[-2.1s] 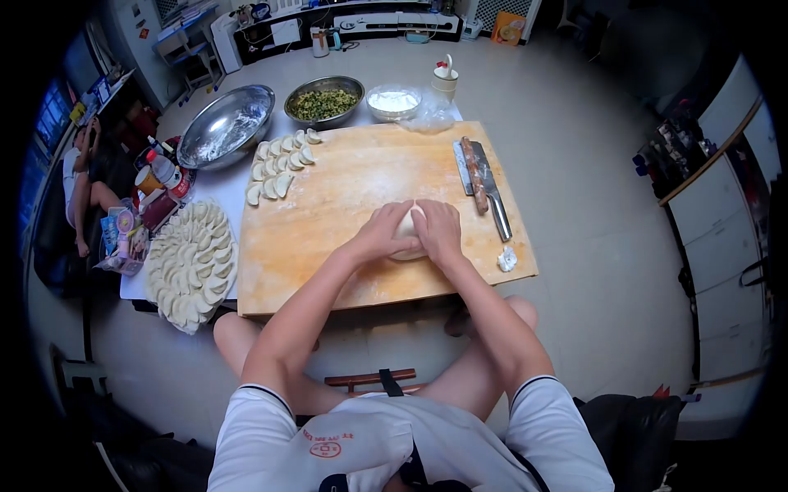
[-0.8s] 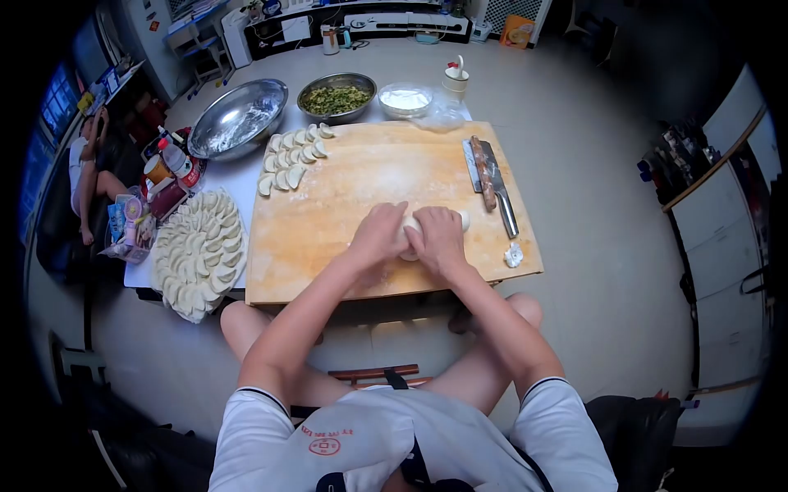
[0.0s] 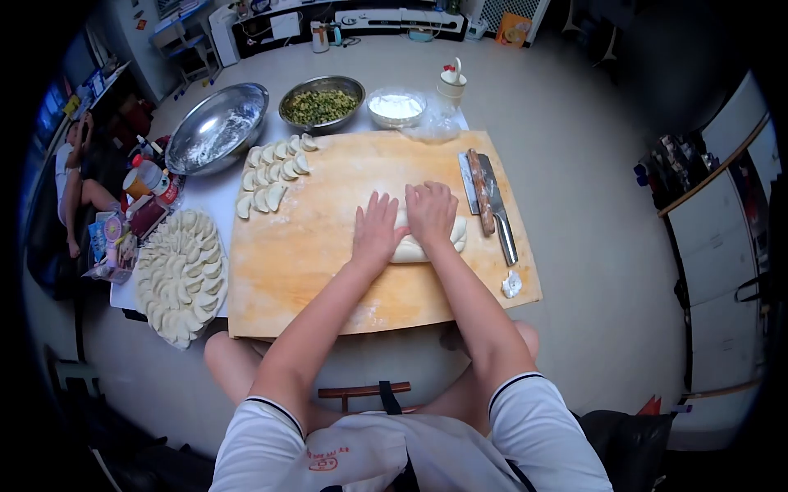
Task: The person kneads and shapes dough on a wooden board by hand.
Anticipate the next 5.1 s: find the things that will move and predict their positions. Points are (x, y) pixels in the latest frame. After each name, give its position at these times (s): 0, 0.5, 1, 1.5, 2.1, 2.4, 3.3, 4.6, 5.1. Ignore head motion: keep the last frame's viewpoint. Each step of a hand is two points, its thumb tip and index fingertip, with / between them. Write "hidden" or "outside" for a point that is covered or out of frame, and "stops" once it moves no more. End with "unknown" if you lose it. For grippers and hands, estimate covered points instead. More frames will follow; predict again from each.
lump of white dough: (425, 239) (427, 290) (418, 239) (416, 266) (408, 222) (411, 211) (410, 218) (419, 225) (411, 246)
left hand: (401, 230)/(393, 198) (355, 325)/(357, 302) (354, 277)/(351, 255) (303, 325)/(298, 326) (311, 266)/(305, 258) (301, 285)/(295, 276) (319, 309)/(312, 300) (415, 183)/(400, 164) (402, 261)/(389, 226)
right hand: (408, 191)/(416, 193) (398, 309)/(409, 278) (386, 220)/(399, 206) (385, 289)/(393, 251) (378, 199)/(395, 191) (387, 181)/(408, 173) (395, 183)/(408, 177) (403, 188)/(410, 175) (394, 251)/(398, 224)

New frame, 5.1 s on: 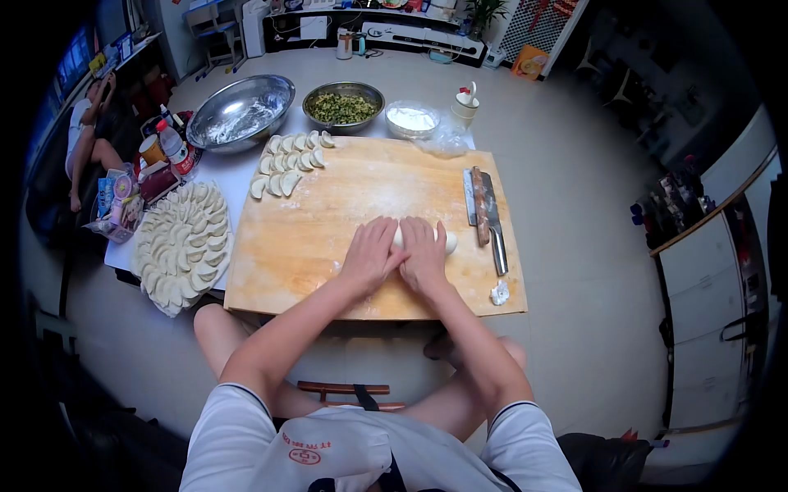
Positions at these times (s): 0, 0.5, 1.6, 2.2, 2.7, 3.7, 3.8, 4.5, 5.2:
lump of white dough: (412, 242) (412, 238) (408, 247) (394, 260) (396, 250) (400, 258) (403, 254) (395, 274) (398, 246)
left hand: (402, 255)/(395, 221) (402, 256)/(393, 214) (418, 268)/(396, 263) (400, 265)/(387, 229) (403, 245)/(380, 213) (396, 240)/(392, 215) (399, 235)/(391, 210) (404, 274)/(407, 243) (394, 217)/(387, 193)
right hand: (396, 245)/(403, 222) (397, 240)/(408, 212) (421, 204)/(420, 214) (377, 224)/(402, 210) (388, 193)/(399, 205) (398, 208)/(403, 215) (399, 198)/(405, 209) (406, 223)/(405, 238) (402, 189)/(405, 208)

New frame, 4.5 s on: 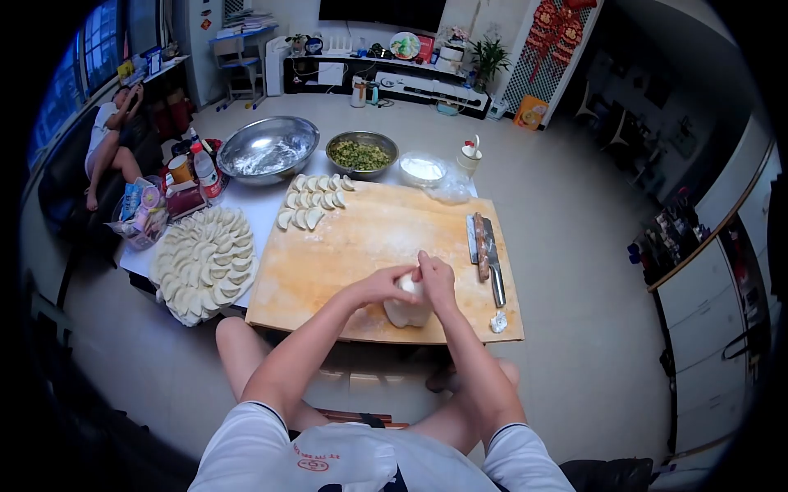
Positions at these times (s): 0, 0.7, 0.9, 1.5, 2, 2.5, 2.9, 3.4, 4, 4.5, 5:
lump of white dough: (408, 299) (408, 279) (407, 284) (403, 297) (406, 278) (409, 304) (410, 287) (407, 280) (407, 294) (414, 272) (409, 303)
left hand: (416, 297)/(419, 273) (406, 254)/(401, 232) (410, 267)/(407, 246) (404, 296)/(406, 271) (403, 261)/(398, 237) (413, 309)/(414, 271) (413, 272)/(412, 253) (413, 271)/(406, 246) (401, 302)/(406, 270) (414, 258)/(408, 234) (409, 317)/(415, 282)
right hand: (418, 256)/(416, 269) (414, 229)/(415, 246) (412, 237)/(414, 250) (410, 270)/(414, 269) (410, 238)/(414, 252) (416, 277)/(421, 273) (416, 252)/(418, 258) (411, 250)/(417, 253) (407, 288)/(416, 274) (418, 237)/(429, 237) (411, 285)/(418, 280)

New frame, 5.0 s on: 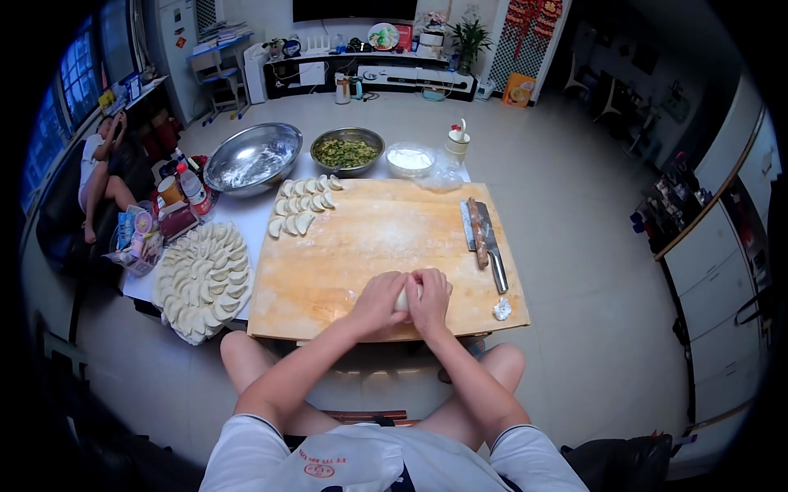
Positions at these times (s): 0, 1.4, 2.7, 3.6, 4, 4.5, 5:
lump of white dough: (405, 300) (405, 304) (407, 299) (408, 276) (406, 280) (406, 262) (402, 280)
left hand: (407, 314)/(409, 277) (401, 307)/(401, 280) (396, 302)/(396, 277) (372, 280)/(363, 257) (368, 308)/(368, 282) (361, 266)/(355, 247) (366, 264)/(358, 248)
right hand: (405, 282)/(412, 276) (402, 291)/(410, 280) (397, 298)/(404, 279) (402, 266)/(407, 256) (389, 272)/(399, 260) (391, 230)/(403, 234) (379, 291)/(398, 266)

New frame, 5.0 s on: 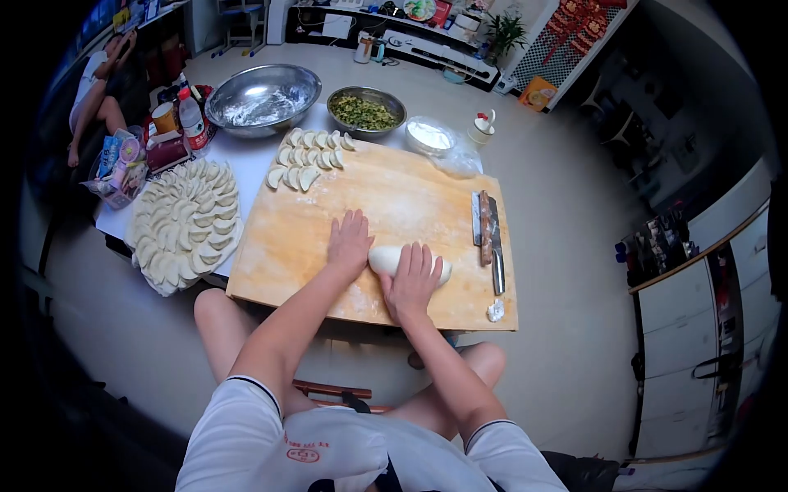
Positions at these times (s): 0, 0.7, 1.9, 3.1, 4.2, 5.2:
lump of white dough: (409, 263) (409, 241) (403, 247) (385, 236) (385, 229) (400, 213)
left hand: (368, 237)/(363, 217) (386, 256)/(367, 215) (362, 234)/(365, 215) (388, 252)/(361, 207) (389, 257)/(364, 207) (391, 261)/(364, 208)
right hand: (381, 270)/(408, 248) (392, 211)/(406, 206) (390, 238)/(406, 217) (382, 197)/(395, 201) (372, 196)/(391, 198) (396, 167)/(417, 165)

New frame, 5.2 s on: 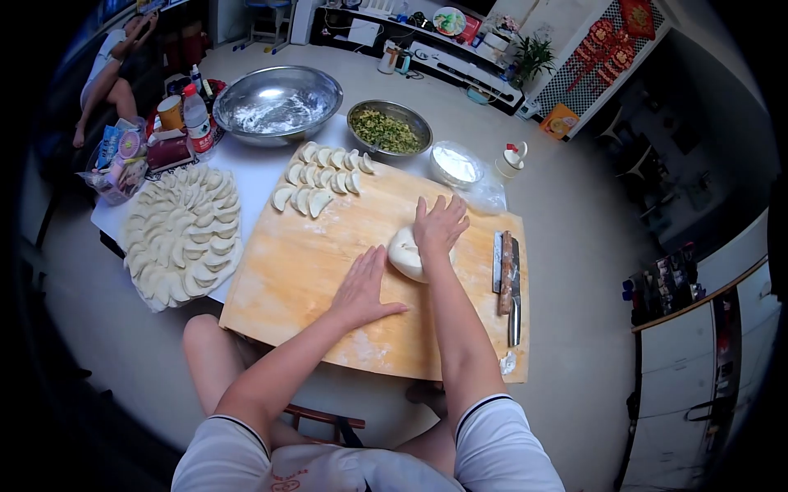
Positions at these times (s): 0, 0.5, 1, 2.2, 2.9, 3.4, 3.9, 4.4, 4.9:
lump of white dough: (417, 252) (402, 296) (419, 254) (419, 254) (410, 288) (416, 281) (431, 243) (416, 284) (415, 248)
left hand: (405, 309)/(380, 247) (398, 305)/(385, 252) (400, 307)/(383, 249) (396, 297)/(382, 251) (364, 274)/(365, 243) (365, 273)/(366, 246) (376, 277)/(371, 249) (398, 313)/(403, 265) (404, 308)/(383, 247)
right hand: (419, 201)/(442, 199) (384, 294)/(404, 280) (418, 212)/(426, 217) (430, 210)/(436, 219) (403, 305)/(421, 263) (416, 298)/(429, 267) (415, 218)/(424, 225) (383, 314)/(394, 277) (405, 226)/(416, 216)

